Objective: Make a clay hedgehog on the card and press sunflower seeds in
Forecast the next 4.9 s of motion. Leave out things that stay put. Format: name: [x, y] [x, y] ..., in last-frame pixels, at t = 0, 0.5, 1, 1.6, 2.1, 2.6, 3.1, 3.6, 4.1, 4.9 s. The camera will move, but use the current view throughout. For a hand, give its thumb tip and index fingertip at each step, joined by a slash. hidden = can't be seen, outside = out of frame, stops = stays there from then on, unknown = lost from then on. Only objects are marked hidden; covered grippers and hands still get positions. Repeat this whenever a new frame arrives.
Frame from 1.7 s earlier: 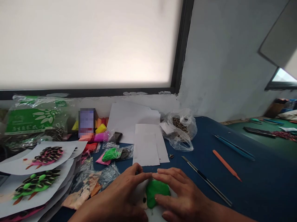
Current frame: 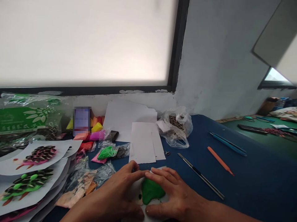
left hand: [137, 216]/[150, 184] [139, 217]/[150, 182] [138, 215]/[151, 183] [137, 218]/[152, 174] [137, 217]/[150, 173] [137, 216]/[150, 173] [137, 216]/[153, 174] [137, 216]/[153, 177] stops
right hand: outside/[146, 214] outside/[143, 213] outside/[145, 211] outside/[149, 200] [165, 208]/[155, 194] [167, 197]/[161, 191] outside/[159, 209] [171, 219]/[161, 203] [171, 206]/[163, 200] [170, 214]/[159, 194]

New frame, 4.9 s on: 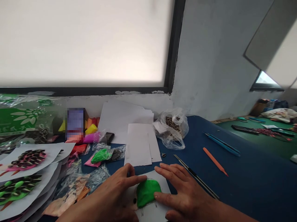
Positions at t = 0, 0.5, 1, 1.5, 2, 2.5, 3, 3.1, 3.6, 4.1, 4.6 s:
left hand: outside/[147, 179] [132, 220]/[148, 178] outside/[145, 172] [131, 219]/[144, 172] [134, 211]/[145, 173] [135, 213]/[147, 173] [135, 211]/[147, 172] [137, 210]/[147, 172] [138, 208]/[148, 172] [144, 209]/[149, 179] [140, 203]/[145, 175]
right hand: [165, 217]/[154, 197] outside/[149, 202] outside/[143, 196] [146, 212]/[140, 186] [142, 215]/[137, 189] [142, 214]/[137, 194] [149, 199]/[143, 181] [149, 203]/[143, 182] [157, 200]/[149, 179] [152, 201]/[147, 183] [151, 203]/[144, 185]

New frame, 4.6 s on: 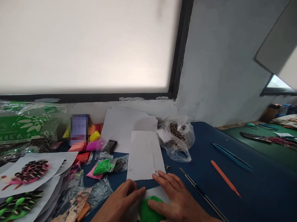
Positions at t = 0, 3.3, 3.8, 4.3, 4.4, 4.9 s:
right hand: outside/[147, 203] [163, 220]/[156, 201] outside/[153, 199] outside/[153, 195] [163, 219]/[156, 195] [166, 221]/[159, 202]

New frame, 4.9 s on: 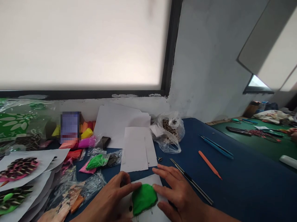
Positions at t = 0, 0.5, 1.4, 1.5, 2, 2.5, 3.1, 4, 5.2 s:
left hand: [132, 219]/[145, 186] outside/[143, 185] outside/[141, 183] outside/[143, 184] outside/[142, 183] outside/[142, 184] outside/[140, 187] [132, 193]/[142, 182] [139, 221]/[144, 176]
right hand: [157, 204]/[151, 189] [159, 214]/[154, 193] [161, 221]/[152, 203] outside/[150, 203] [162, 218]/[156, 207] [161, 195]/[158, 200] [142, 217]/[138, 207] [165, 199]/[150, 193] [159, 203]/[154, 201]

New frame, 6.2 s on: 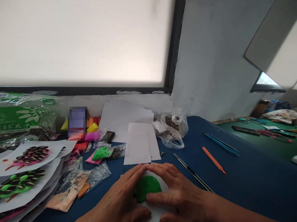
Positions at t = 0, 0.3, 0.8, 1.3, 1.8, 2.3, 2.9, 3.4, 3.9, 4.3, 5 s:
left hand: [140, 210]/[148, 167] [140, 210]/[147, 166] [142, 210]/[146, 168] [149, 215]/[152, 171] [149, 219]/[155, 180] [149, 211]/[153, 174] [146, 217]/[148, 170] [146, 220]/[149, 170] [145, 219]/[145, 167] [143, 203]/[145, 165] [145, 200]/[145, 167]
right hand: outside/[146, 203] outside/[146, 203] [163, 201]/[155, 193] [161, 198]/[158, 183] [155, 203]/[154, 173] [162, 185]/[160, 179] [161, 208]/[157, 197] [160, 210]/[150, 187] [161, 215]/[149, 189] [160, 206]/[149, 184] [153, 200]/[145, 182]

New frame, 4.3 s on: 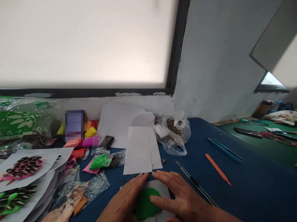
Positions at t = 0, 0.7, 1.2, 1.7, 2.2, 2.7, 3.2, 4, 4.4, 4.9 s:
left hand: [144, 215]/[145, 176] [145, 213]/[146, 177] [145, 209]/[145, 175] [145, 213]/[144, 175] [146, 209]/[147, 171] [147, 213]/[147, 171] outside/[146, 171] [149, 217]/[148, 172] [143, 218]/[147, 172] outside/[147, 173]
right hand: outside/[150, 199] [154, 215]/[146, 194] [152, 221]/[145, 192] [153, 217]/[144, 190] [151, 206]/[143, 197] [150, 205]/[141, 188] [154, 200]/[147, 177] [157, 220]/[149, 189] [160, 221]/[153, 191] outside/[145, 205]

